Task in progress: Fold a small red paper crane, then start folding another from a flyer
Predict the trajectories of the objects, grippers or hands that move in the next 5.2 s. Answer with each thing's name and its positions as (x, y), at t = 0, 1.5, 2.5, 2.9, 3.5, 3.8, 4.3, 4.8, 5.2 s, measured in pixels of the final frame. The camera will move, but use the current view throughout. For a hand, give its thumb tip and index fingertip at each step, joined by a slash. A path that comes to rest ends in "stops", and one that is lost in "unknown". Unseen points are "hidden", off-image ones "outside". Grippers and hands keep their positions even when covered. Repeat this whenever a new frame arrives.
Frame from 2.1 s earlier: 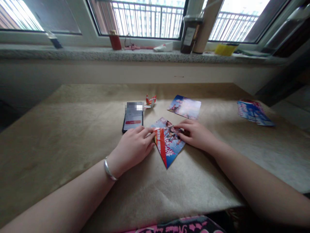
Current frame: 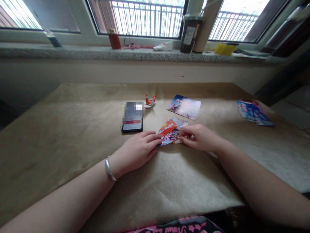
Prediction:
left hand: (157, 148)/(164, 141) (161, 157)/(165, 139) (161, 162)/(169, 142) (161, 157)/(168, 144) (162, 157)/(167, 144) (162, 156)/(166, 144) (161, 156)/(166, 144) (160, 152)/(164, 147) (160, 152)/(164, 146)
right hand: (182, 139)/(183, 141) (179, 129)/(184, 132) (172, 136)/(175, 136) (170, 138)/(173, 137) (169, 136)/(173, 136) (169, 137)/(173, 136) (168, 139)/(168, 138) (169, 143)/(167, 144) (169, 143)/(168, 144)

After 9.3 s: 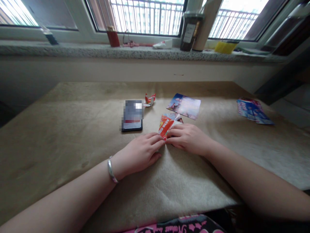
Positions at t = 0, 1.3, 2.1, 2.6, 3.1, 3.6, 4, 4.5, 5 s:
right hand: (170, 143)/(167, 143) (180, 134)/(179, 137) (183, 133)/(182, 135) (187, 132)/(185, 135) (189, 130)/(185, 133) (191, 128)/(187, 132) (191, 126)/(190, 127) (173, 141)/(166, 142) (173, 143)/(166, 143)

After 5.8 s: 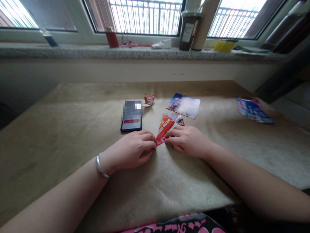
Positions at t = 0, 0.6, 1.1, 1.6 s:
left hand: (151, 152)/(157, 151) (152, 149)/(158, 149) (153, 148)/(155, 151) (156, 147)/(161, 141)
right hand: (171, 144)/(165, 143) (172, 144)/(166, 143) (174, 140)/(168, 140) (174, 136)/(170, 123)

